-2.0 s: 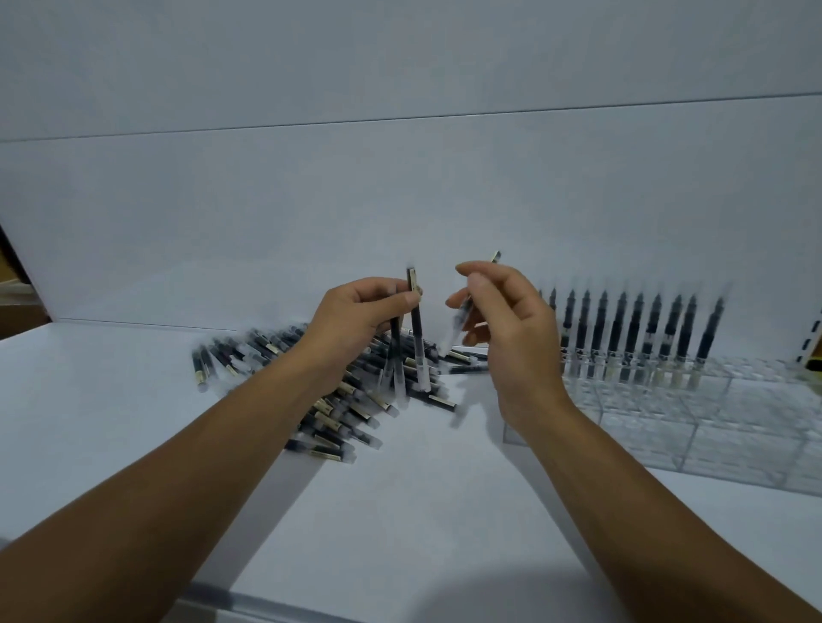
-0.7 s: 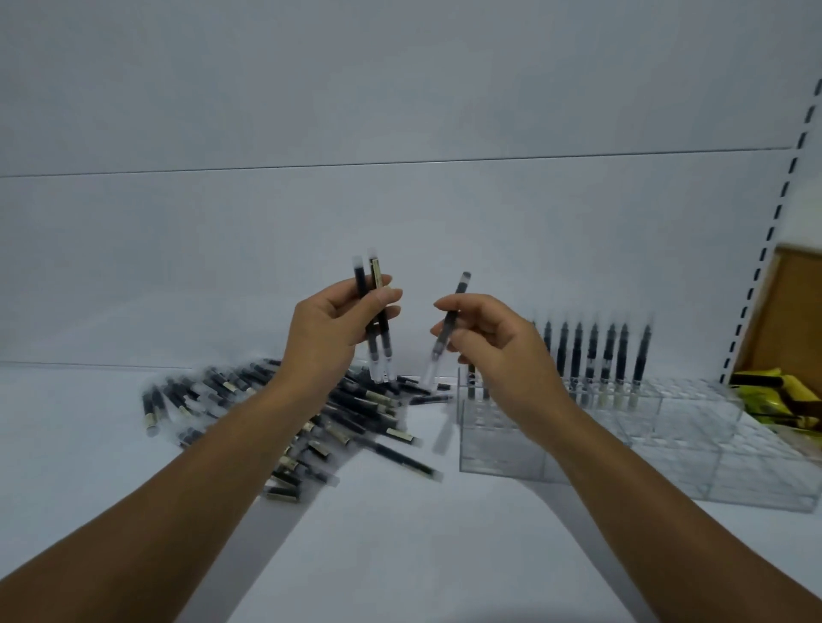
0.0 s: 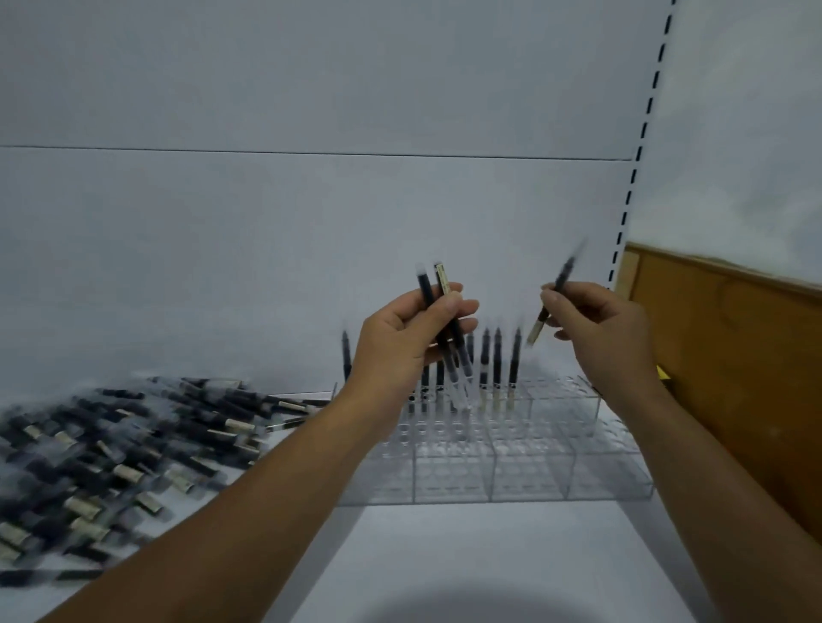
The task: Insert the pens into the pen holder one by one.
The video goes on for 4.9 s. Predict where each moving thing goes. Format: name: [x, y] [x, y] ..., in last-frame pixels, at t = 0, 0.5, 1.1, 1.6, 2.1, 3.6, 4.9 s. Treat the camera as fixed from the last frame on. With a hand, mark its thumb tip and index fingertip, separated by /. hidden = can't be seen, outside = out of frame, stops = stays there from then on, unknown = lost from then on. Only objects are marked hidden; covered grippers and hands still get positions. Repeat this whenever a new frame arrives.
black pen with clear cap: [556, 290] [548, 324] [530, 361] stops
black pen with clear cap: [441, 334] [489, 359] [487, 361] [490, 335] [531, 330] [542, 368] [544, 363]
black pen with clear cap: [456, 326] [502, 349] [501, 355] [496, 327] [522, 320] [527, 326] [563, 363]
left hand: [453, 298]/[462, 287] [496, 318]/[506, 314] [493, 317]/[503, 323] [477, 315]/[484, 318] [497, 346]/[501, 333] [500, 343]/[504, 330] [469, 442]/[459, 381]
right hand: [548, 292]/[544, 287] [537, 321]/[540, 317] [525, 356]/[531, 351] [526, 344]/[521, 349] [557, 312]/[560, 312] [539, 337]/[532, 331] [558, 343]/[563, 344]

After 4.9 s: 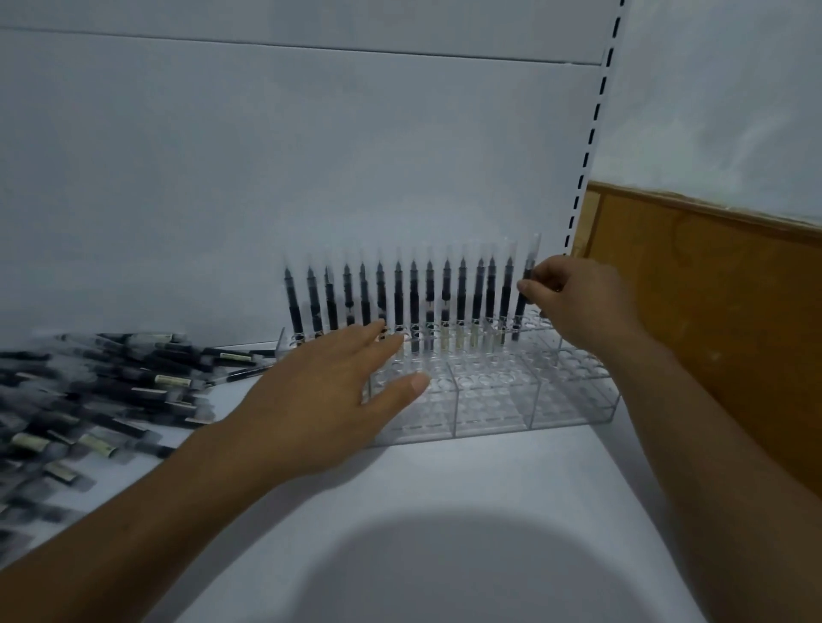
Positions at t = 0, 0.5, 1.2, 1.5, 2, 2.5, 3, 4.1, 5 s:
black pen with clear cap: [144, 447] [144, 447] [144, 447] [128, 483] [83, 463] [78, 452] [54, 362] [523, 249] [533, 300]
black pen with clear cap: hidden hidden hidden hidden outside outside outside [403, 232] [464, 268]
black pen with clear cap: hidden hidden hidden hidden outside [1, 517] [42, 443] [408, 258] [464, 285]
black pen with clear cap: hidden hidden hidden hidden outside outside [40, 434] [386, 233] [444, 272]
left hand: [424, 378]/[414, 317] [425, 387]/[406, 324] [68, 419]/[93, 387] outside outside outside/[16, 505] [28, 469]/[47, 443] [395, 218]/[400, 202] [453, 254]/[457, 241]
right hand: [519, 274]/[524, 276] [514, 292]/[519, 291] [194, 347]/[202, 326] [165, 440]/[160, 450] [97, 441]/[102, 441] [81, 412]/[61, 385] [75, 342]/[57, 320] [515, 229]/[515, 216] [523, 286]/[533, 281]

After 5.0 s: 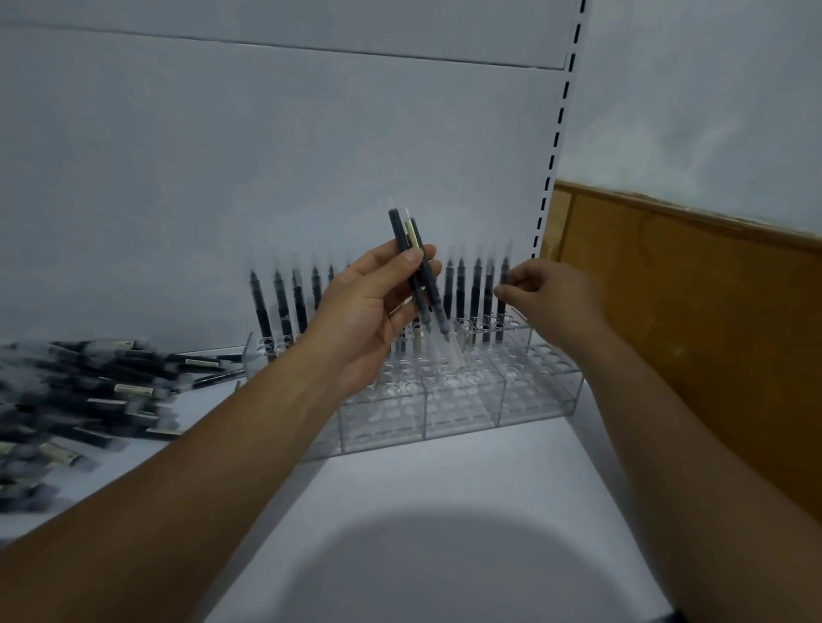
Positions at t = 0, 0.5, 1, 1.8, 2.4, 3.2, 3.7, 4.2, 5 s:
black pen with clear cap: [502, 298] [489, 295] [470, 290] stops
black pen with clear cap: [423, 270] [208, 267] outside stops
black pen with clear cap: [432, 285] [289, 289] [163, 310] [252, 268] [252, 314] [248, 319] stops
black pen with clear cap: [411, 272] [262, 276] [129, 296] [103, 296] [129, 304] [184, 268] [287, 277] [267, 306] [269, 317]
left hand: [419, 255]/[424, 241] [264, 252]/[276, 234] [131, 279]/[137, 256] [109, 273]/[104, 250] [123, 281]/[119, 263] [166, 293]/[188, 293] [252, 378]/[248, 328] [253, 377]/[247, 327] [171, 328]/[191, 320]
right hand: [493, 284]/[502, 280] [411, 276]/[409, 256] [192, 368]/[194, 360] [248, 216]/[257, 224] [232, 280]/[260, 286] [249, 244]/[259, 246] [290, 200]/[302, 210] [241, 249]/[264, 257] [234, 252]/[259, 236]

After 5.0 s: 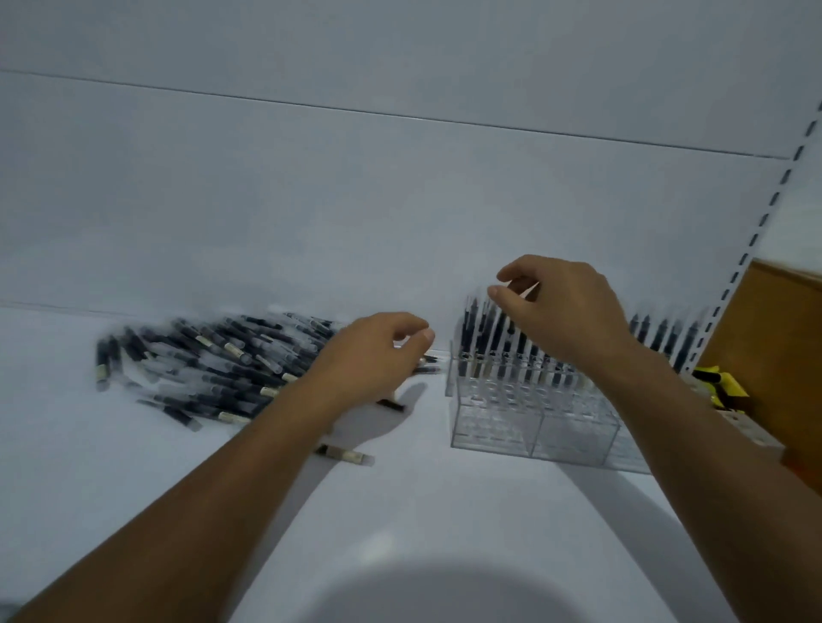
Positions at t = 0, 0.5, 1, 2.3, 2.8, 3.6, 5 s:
black pen with clear cap: [325, 451] [325, 451] [325, 451] [393, 361] [534, 297] [493, 337] [497, 334]
black pen with clear cap: hidden [265, 408] [265, 407] [321, 343] [441, 313] [455, 340] [535, 304]
black pen with clear cap: hidden [279, 418] [274, 418] [307, 359] [433, 327] [442, 344] [440, 334]
left hand: [433, 329]/[431, 324] [266, 415]/[278, 383] [258, 411]/[277, 395] [335, 343]/[341, 330] [441, 308]/[443, 293] [449, 362]/[458, 349] [445, 324]/[453, 311]
right hand: [488, 283]/[496, 272] [336, 389]/[340, 389] [308, 417]/[334, 416] [401, 382]/[396, 374] [533, 290]/[529, 294] [485, 337]/[493, 338] [529, 304]/[527, 312]

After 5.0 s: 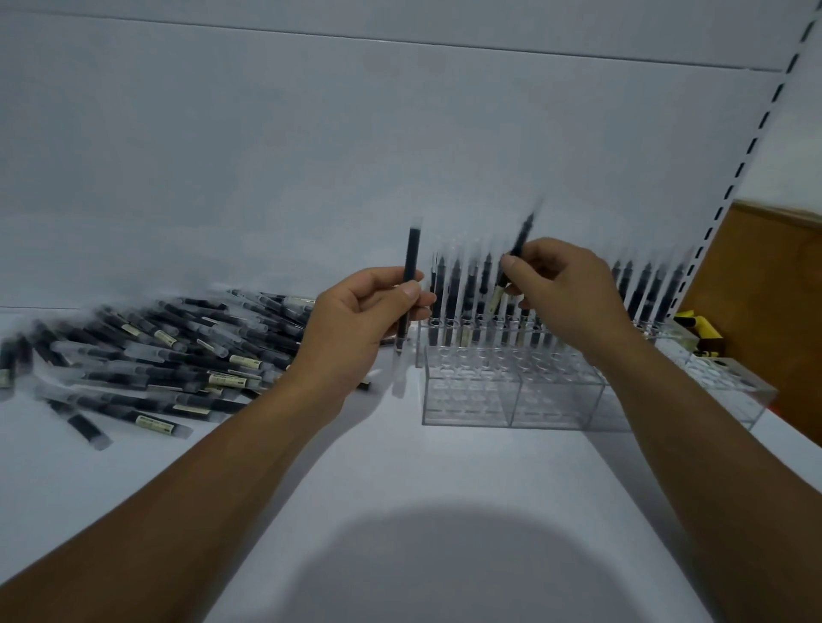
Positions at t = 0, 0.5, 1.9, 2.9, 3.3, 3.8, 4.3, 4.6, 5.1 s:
black pen with clear cap: [514, 257] [487, 289] stops
black pen with clear cap: [406, 298] [410, 299] [548, 257] [529, 260] [501, 292] hidden hidden hidden hidden
black pen with clear cap: [78, 421] [78, 421] [78, 421] [78, 421] [78, 421] [78, 421] [72, 423] [68, 425] [62, 427]
left hand: [411, 286]/[420, 271] [420, 284]/[425, 273] [471, 355]/[467, 333] [467, 362]/[466, 342] [467, 361]/[465, 338] [357, 318]/[367, 312] [172, 404]/[196, 378] [162, 426]/[191, 395] [51, 420]/[81, 384]
right hand: [507, 257]/[505, 267] [480, 286]/[488, 282] [596, 196]/[596, 199] [547, 208]/[559, 191] [503, 263]/[506, 237] [424, 265]/[412, 258] [240, 377]/[247, 361] [245, 383]/[251, 363] [224, 414]/[227, 419]

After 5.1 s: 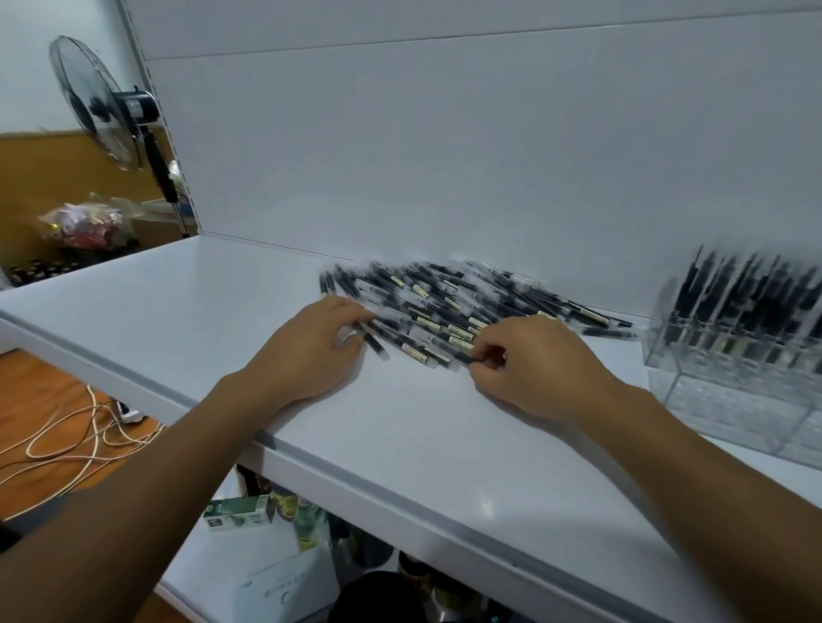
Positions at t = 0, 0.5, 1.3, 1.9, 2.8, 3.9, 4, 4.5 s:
black pen with clear cap: [473, 361] [476, 331] [493, 314] [761, 237] outside hidden hidden hidden
black pen with clear cap: [394, 340] [394, 340] [438, 350] [707, 226] [787, 290] outside outside outside
black pen with clear cap: [366, 337] [384, 337] [474, 306] [567, 274] [708, 302] outside outside outside
left hand: [362, 330]/[377, 311] [390, 341]/[409, 334] [401, 345]/[413, 340] [588, 268]/[595, 256] [678, 329]/[698, 313] outside outside outside
right hand: [474, 357]/[473, 361] [482, 342]/[484, 347] [488, 327]/[496, 325] [747, 251]/[754, 237] outside [817, 304]/outside outside outside

